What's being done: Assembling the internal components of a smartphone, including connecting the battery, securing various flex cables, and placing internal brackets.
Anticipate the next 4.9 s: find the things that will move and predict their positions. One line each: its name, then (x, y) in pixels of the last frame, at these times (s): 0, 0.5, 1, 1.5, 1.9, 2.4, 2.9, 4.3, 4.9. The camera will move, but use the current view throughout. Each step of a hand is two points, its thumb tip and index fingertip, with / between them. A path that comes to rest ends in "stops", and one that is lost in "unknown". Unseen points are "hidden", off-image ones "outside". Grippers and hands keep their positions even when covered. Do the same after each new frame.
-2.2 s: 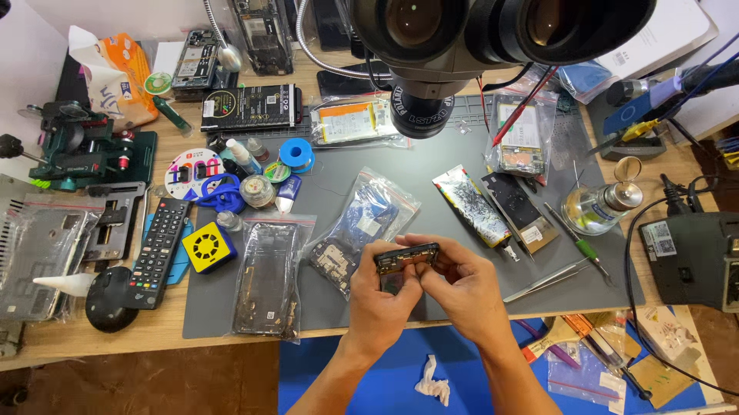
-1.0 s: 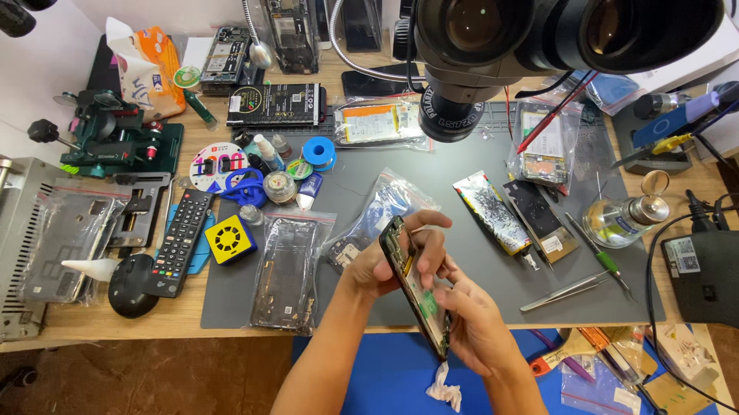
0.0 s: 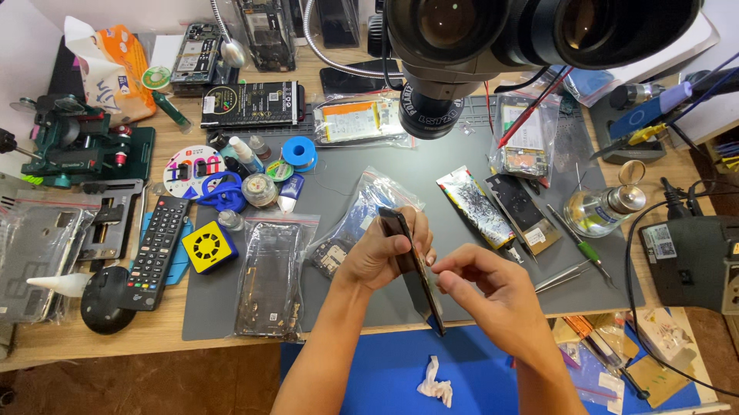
straight silver tweezers: (557, 278) (538, 276) (522, 274) hidden hidden hidden hidden hidden hidden
right hand: (446, 274)/(437, 273) (493, 269)/(478, 264) (523, 283)/(520, 276) (439, 278)/(429, 279) (437, 279)/(428, 277) (437, 277)/(429, 279) (436, 277)/(429, 278) stops

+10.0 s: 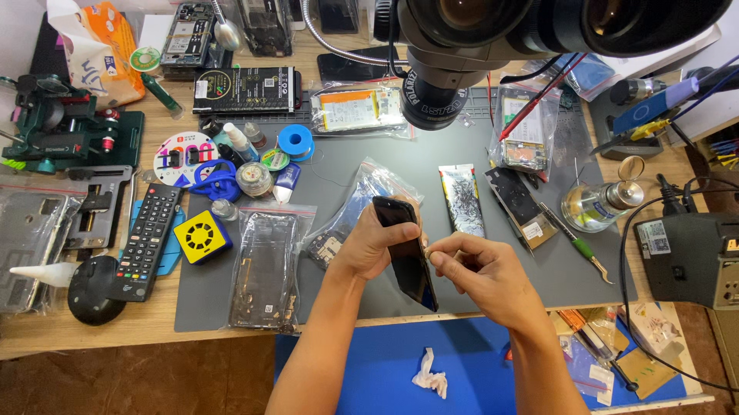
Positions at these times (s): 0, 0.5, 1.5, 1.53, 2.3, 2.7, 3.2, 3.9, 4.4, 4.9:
opened smartphone with exposed battery: (405, 254) (407, 252) (402, 251) (402, 251) (432, 230) (416, 234) (413, 241) (407, 243) (409, 242) (423, 246)
left hand: (425, 237)/(410, 228) (426, 235)/(408, 227) (397, 243)/(391, 234) (396, 245)/(391, 235) (402, 226)/(411, 210) (392, 228)/(396, 214) (399, 232)/(395, 220) (409, 227)/(414, 211) (412, 227)/(421, 210) (394, 268)/(392, 214)
right hand: (436, 258)/(428, 256) (435, 258)/(428, 255) (426, 299)/(425, 255) (424, 299)/(426, 256) (421, 266)/(486, 227) (405, 268)/(458, 229) (402, 271)/(451, 233) (400, 276)/(445, 235) (400, 277)/(445, 233) (426, 293)/(444, 243)

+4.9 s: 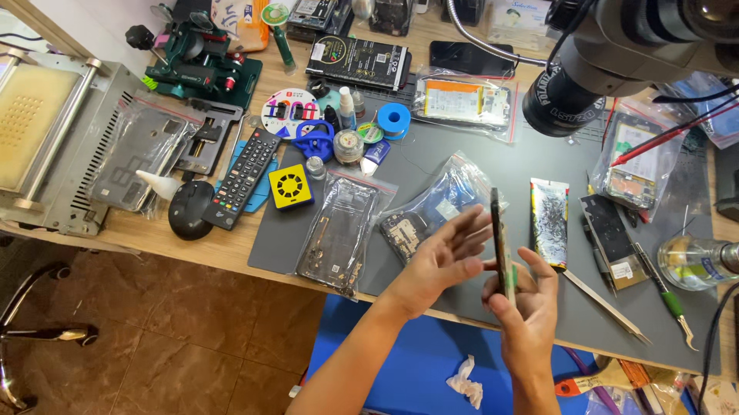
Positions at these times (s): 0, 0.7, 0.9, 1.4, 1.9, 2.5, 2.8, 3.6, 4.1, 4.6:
opened smartphone with exposed battery: (502, 250) (515, 242) (513, 243) (511, 245) (509, 246) (553, 237) (531, 240) (528, 241) (519, 245) (505, 244)
black phone in clear zip bag: (344, 233) (352, 218) (353, 224) (351, 195) (350, 198) (343, 201) (347, 203) (337, 213) stops
left hand: (478, 262)/(482, 210) (356, 252)/(326, 210) (353, 245)/(338, 203) (321, 207)/(361, 186) (329, 215)/(343, 195) (350, 233)/(339, 195) (376, 233)/(359, 196) (487, 248)/(484, 209) (512, 263)/(507, 222) (495, 264)/(489, 225)
right hand: (497, 297)/(523, 254) (508, 284)/(523, 244) (506, 283)/(523, 243) (503, 285)/(525, 244) (498, 284)/(525, 243) (532, 265)/(573, 237) (511, 271)/(561, 239) (508, 275)/(562, 241) (500, 281)/(555, 243) (493, 281)/(550, 243)

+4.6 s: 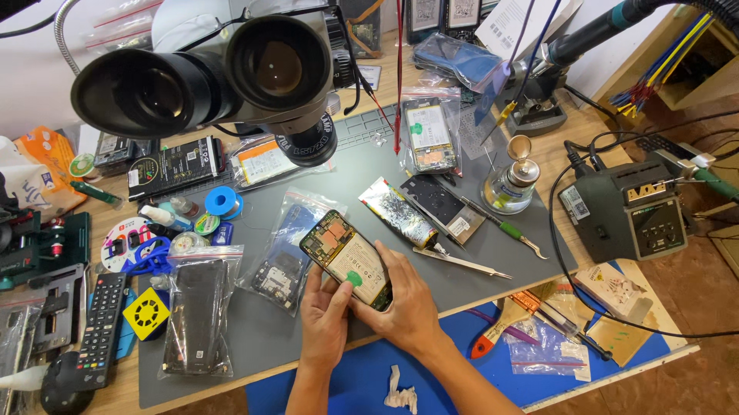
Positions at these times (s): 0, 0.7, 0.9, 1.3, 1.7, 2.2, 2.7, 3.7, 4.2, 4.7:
opened smartphone with exposed battery: (349, 262) (335, 269) (323, 275) (307, 298) (276, 345) (306, 270) (316, 262) (258, 287) (271, 267) (316, 240)
left hand: (348, 283)/(334, 251) (339, 292)/(321, 247) (326, 294)/(316, 249) (296, 328)/(297, 259) (238, 354)/(268, 315) (283, 261)/(294, 256) (309, 239)/(313, 237) (227, 274)/(262, 255) (238, 264)/(287, 208) (262, 239)/(339, 200)
right hand: (352, 298)/(379, 241) (337, 313)/(358, 252) (348, 301)/(347, 258) (320, 353)/(328, 285) (308, 393)/(313, 342) (333, 320)/(337, 285) (345, 260)/(340, 259) (282, 295)/(279, 292) (289, 316)/(328, 237) (311, 284)/(354, 237)

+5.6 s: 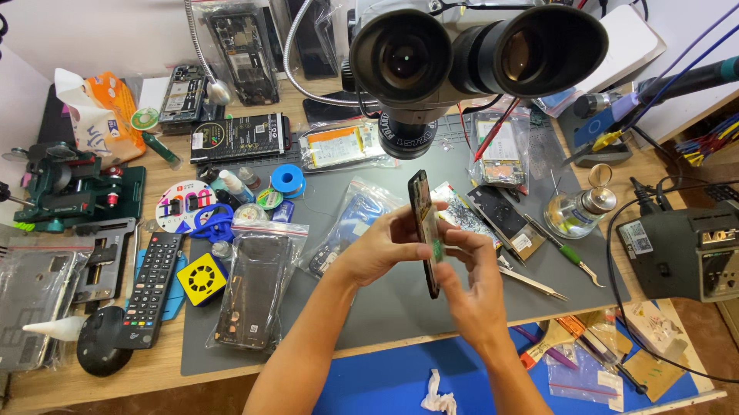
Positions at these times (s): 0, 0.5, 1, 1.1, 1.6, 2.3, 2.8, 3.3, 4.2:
opened smartphone with exposed battery: (426, 234) (433, 245) (428, 241) (427, 241) (427, 241) (427, 241) (419, 235) (416, 249) (430, 238)
straight silver tweezers: (527, 280) (527, 280) (527, 280) (527, 280) hidden hidden (471, 256) (505, 284) (438, 257)
left hand: (431, 252)/(446, 206) (442, 265)/(445, 215) (443, 267)/(436, 214) (444, 268)/(435, 213) (445, 268)/(432, 217) (446, 268)/(432, 216) (427, 261)/(436, 204) (399, 272)/(448, 208) (438, 262)/(440, 209)
right hand: (438, 264)/(449, 236) (444, 249)/(444, 243) (443, 253)/(445, 251) (443, 253)/(445, 251) (442, 253)/(447, 251) (444, 252)/(449, 252) (486, 251)/(484, 248) (512, 290)/(510, 286) (452, 251)/(445, 255)

